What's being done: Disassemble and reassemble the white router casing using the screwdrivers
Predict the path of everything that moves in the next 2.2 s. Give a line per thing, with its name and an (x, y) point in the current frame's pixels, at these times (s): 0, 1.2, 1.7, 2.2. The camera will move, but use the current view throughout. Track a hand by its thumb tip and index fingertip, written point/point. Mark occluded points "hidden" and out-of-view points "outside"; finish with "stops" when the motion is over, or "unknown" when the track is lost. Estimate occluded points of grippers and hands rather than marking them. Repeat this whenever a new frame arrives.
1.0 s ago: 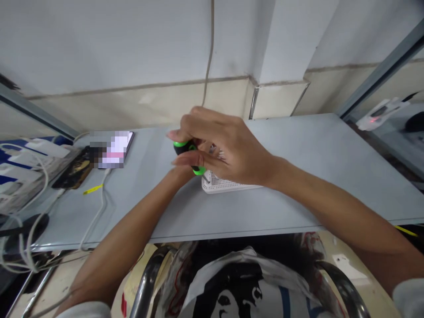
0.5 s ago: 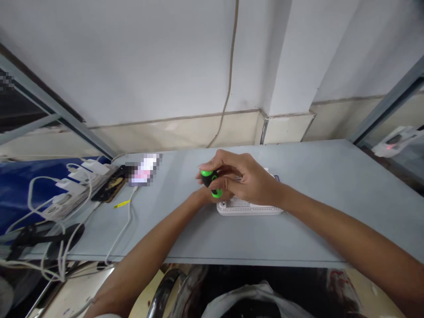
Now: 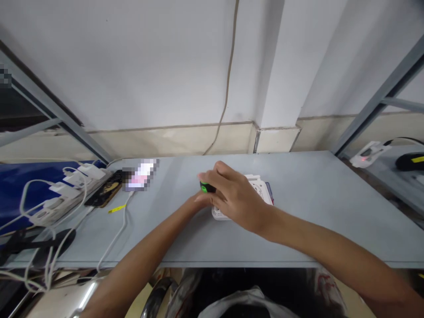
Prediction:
green and black screwdriver: (211, 192) (211, 187) (214, 188) (289, 171)
right hand: (201, 190)/(200, 188) (217, 199)/(193, 192) (206, 193)/(191, 189) (277, 150)/(277, 148)

